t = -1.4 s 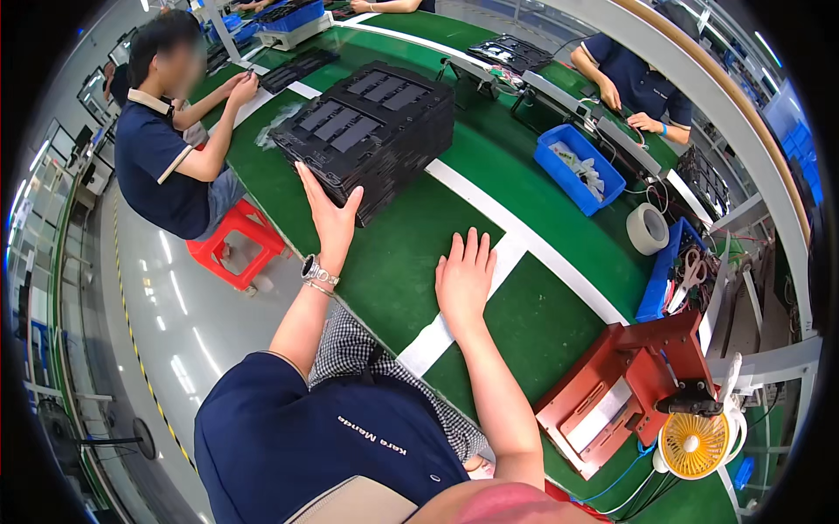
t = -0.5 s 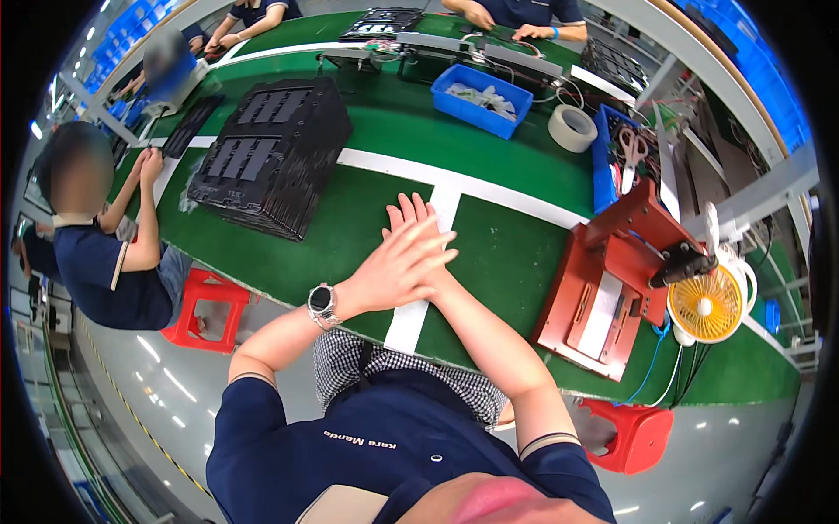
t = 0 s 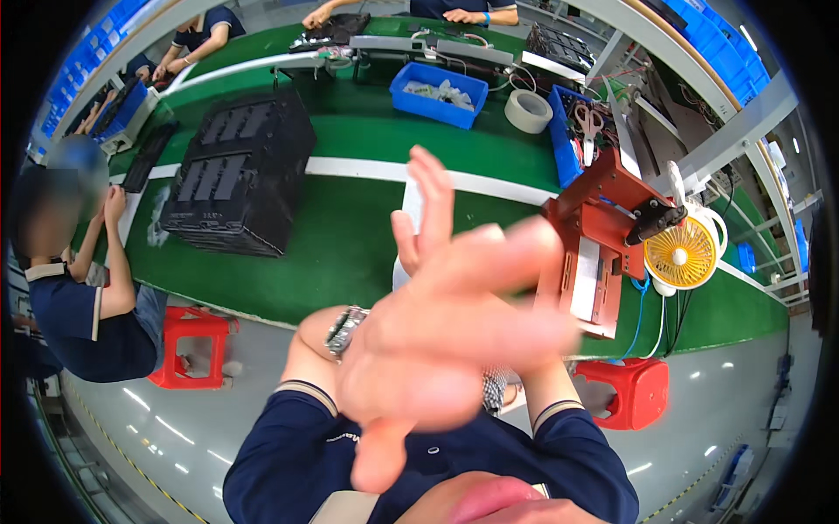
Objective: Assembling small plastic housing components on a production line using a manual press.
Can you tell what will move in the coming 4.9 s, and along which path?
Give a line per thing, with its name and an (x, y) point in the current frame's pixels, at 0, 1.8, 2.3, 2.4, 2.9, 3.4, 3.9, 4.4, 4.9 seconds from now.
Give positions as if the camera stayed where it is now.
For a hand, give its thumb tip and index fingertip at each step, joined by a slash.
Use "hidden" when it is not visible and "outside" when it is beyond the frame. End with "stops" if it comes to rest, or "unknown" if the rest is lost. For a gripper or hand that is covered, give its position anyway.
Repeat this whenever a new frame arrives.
left hand: (368, 511)/(413, 405) (326, 497)/(240, 402) (272, 499)/(180, 431) (276, 500)/(179, 438) (297, 516)/(178, 502) outside outside/(207, 515) outside/(362, 406) (573, 431)/(451, 271)
right hand: (390, 215)/(412, 164) (680, 182)/(732, 151) unknown

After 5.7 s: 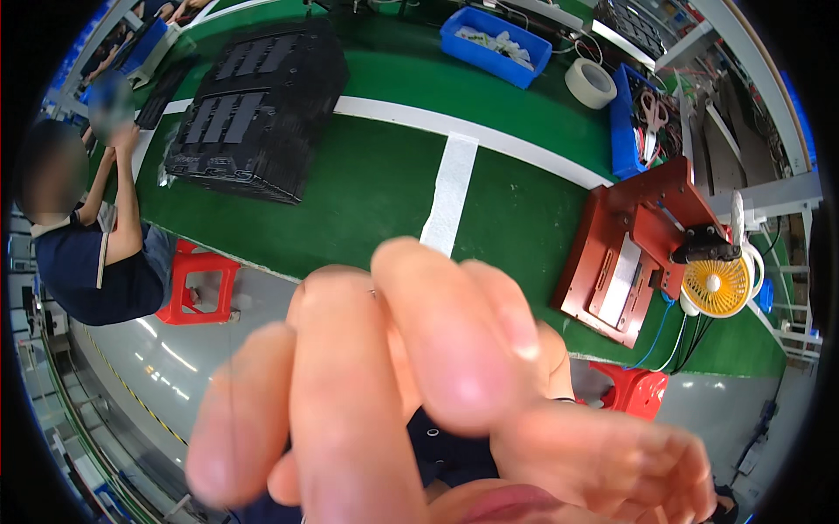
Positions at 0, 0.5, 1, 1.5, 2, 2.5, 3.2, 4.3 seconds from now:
left hand: outside (388, 469)/(484, 413) (429, 460)/(557, 385) (453, 460)/(529, 424) (477, 273)/(469, 220) (457, 265)/(442, 223) (446, 273)/(440, 232) (463, 314)/(475, 273)
right hand: outside (607, 509)/outside outside (496, 347)/(522, 357) (498, 223)/(500, 209) (480, 227)/(495, 200) (477, 232)/(493, 207) (505, 233)/(508, 221)

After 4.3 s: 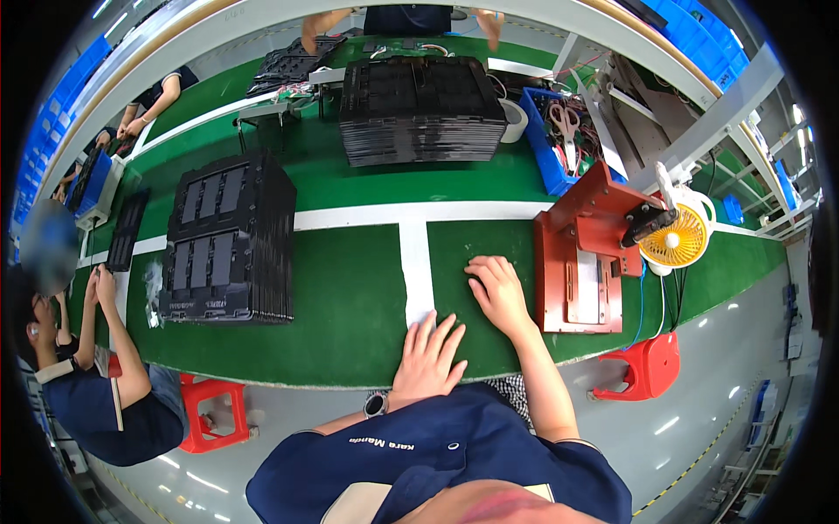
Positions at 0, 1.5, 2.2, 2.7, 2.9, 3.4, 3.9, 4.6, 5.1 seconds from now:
black plastic tray: (419, 86) (419, 86) (422, 84) (396, 247) (398, 275) (395, 275) (387, 278) (385, 266) (385, 266)
dark gray rectangular component: hidden hidden hidden (452, 241) (443, 258) (431, 237) (404, 232) hidden hidden
dark gray rectangular component: hidden hidden hidden (429, 213) (420, 240) (403, 235) (489, 286) stops
dark gray rectangular component: hidden hidden hidden (411, 188) (402, 226) (376, 233) (349, 244) hidden hidden
dark gray rectangular component: hidden hidden hidden (379, 292) (387, 313) (419, 304) (419, 296) stops
dark gray rectangular component: hidden hidden hidden (342, 231) (348, 269) (360, 295) (362, 312) (362, 312) (362, 305)
dark gray rectangular component: hidden hidden hidden (357, 262) (365, 291) (389, 299) stops
left hand: (464, 365)/(460, 327) (327, 107)/(324, 128) (353, 108)/(362, 106) (350, 348)/(339, 315) (369, 367)/(358, 338) (417, 366)/(422, 345) (363, 291)/(364, 270) (345, 247)/(341, 226) (351, 329)/(357, 294)
right hand: (473, 284)/(472, 273) (465, 293)/(465, 274) (468, 286)/(467, 275) (500, 270)/(503, 252) (495, 269)/(497, 253) (432, 282)/(435, 246) (421, 275)/(414, 250) (384, 248)/(375, 223) (410, 252)/(403, 248)

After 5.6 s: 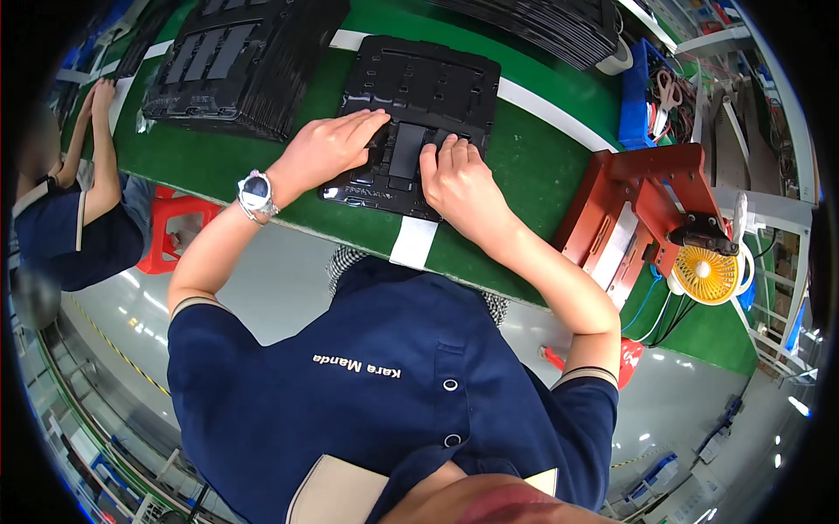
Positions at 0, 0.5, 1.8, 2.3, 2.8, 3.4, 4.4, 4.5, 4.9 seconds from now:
dark gray rectangular component: hidden hidden (519, 207) (585, 234) (609, 236) (613, 231) (611, 240) (611, 239) (558, 171)
white-wrapped press lever: (739, 219) (739, 219) (739, 219) (739, 219) hidden hidden (736, 244) (734, 228) (737, 225)
left hand: (352, 146)/(380, 117) (395, 177)/(422, 139) (495, 232)/(532, 200) (567, 253)/(599, 226) (590, 256)/(607, 240) (587, 248)/(608, 244) (594, 250)/(610, 233) (595, 252)/(612, 230) (546, 184)/(560, 153)
right hand: (444, 172)/(444, 146) (475, 175)/(477, 156) (582, 234)/(590, 217) (595, 268)/(623, 257) (654, 291)/(671, 283) (767, 236)/(771, 220) (757, 221)/(745, 214) (746, 198)/(728, 201) (750, 198)/(729, 202)

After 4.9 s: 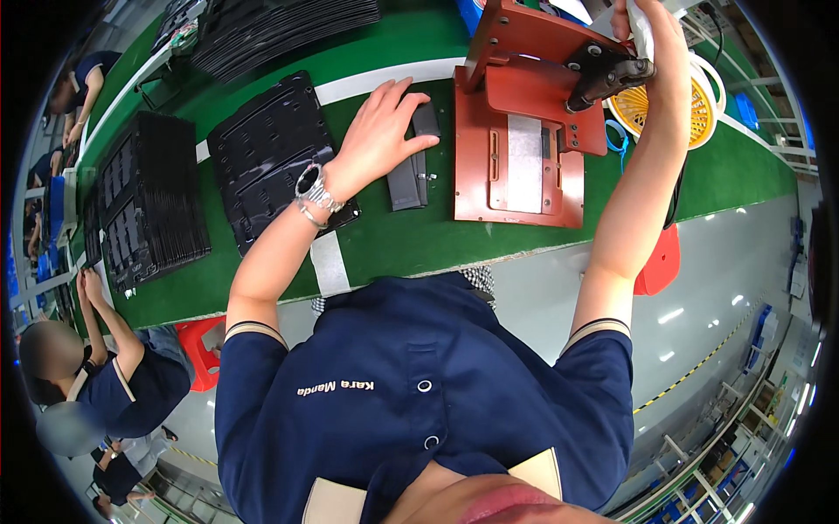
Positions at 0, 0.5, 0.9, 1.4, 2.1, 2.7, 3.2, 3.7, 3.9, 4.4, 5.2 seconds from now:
dark gray rectangular component: (404, 183) (418, 168) (529, 145) (534, 147) (470, 142) (430, 113) (430, 113) (430, 113) (430, 113) (430, 113) hidden
dark gray rectangular component: hidden hidden (401, 168) (401, 168) (401, 168) (407, 180) (507, 152) (529, 144) (529, 145) (526, 147) (428, 110)
white-wrapped press lever: (640, 29) (644, 43) (654, 57) (668, 79) (651, 51) (651, 41) (654, 57) (657, 76) (659, 85) (655, 71) (650, 55)
left hand: (427, 140)/(420, 103) (416, 197)/(422, 140) (520, 171)/(531, 133) (522, 173)/(531, 153) (476, 160)/(476, 120) (406, 210)/(420, 151) (503, 179)/(520, 129) (520, 173)/(528, 152) (520, 171)/(530, 153) (522, 170)/(531, 137) (404, 208)/(419, 154)
right hand: outside/(619, 13) outside/(620, 10) outside/(616, 7) (676, 51)/(668, 44) outside/(634, 8) outside/(636, 11) outside/(630, 7) outside/(636, 14) (679, 65)/(664, 64) (668, 1)/(652, 15) outside/(632, 9)

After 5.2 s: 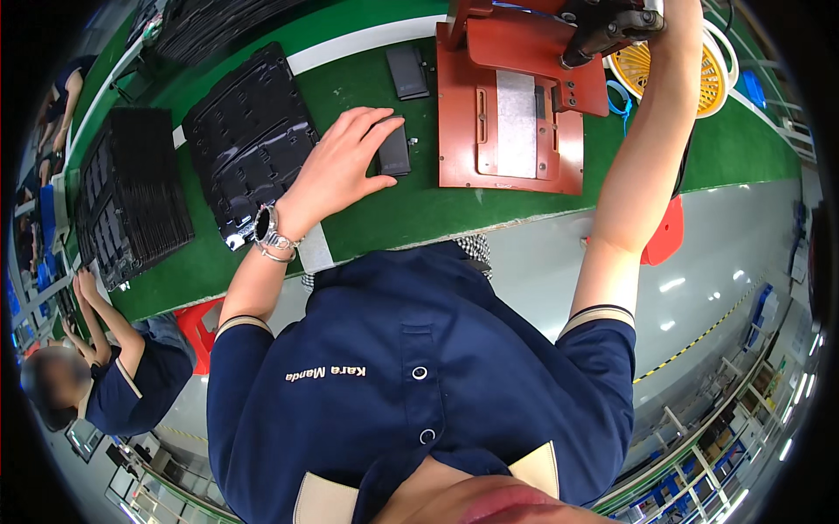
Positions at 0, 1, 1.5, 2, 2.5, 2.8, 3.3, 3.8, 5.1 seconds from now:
dark gray rectangular component: (392, 147) (523, 106) (523, 108) (428, 82) (404, 68) (404, 68) (404, 68) (404, 68) hidden
dark gray rectangular component: hidden (394, 149) (394, 149) (394, 149) (390, 146) (422, 118) (517, 101) (527, 107) (406, 72)
white-wrapped press lever: (654, 7) (666, 34) (672, 51) outside outside (653, 11) (659, 41) (663, 77) (652, 7)
left hand: (387, 177)/(399, 119) (515, 131)/(523, 108) (516, 132)/(524, 109) (436, 104)/(424, 69) (388, 175)/(390, 128) (426, 145)/(428, 93) (509, 130)/(517, 105) (516, 132)/(524, 111) (395, 174)/(394, 127)

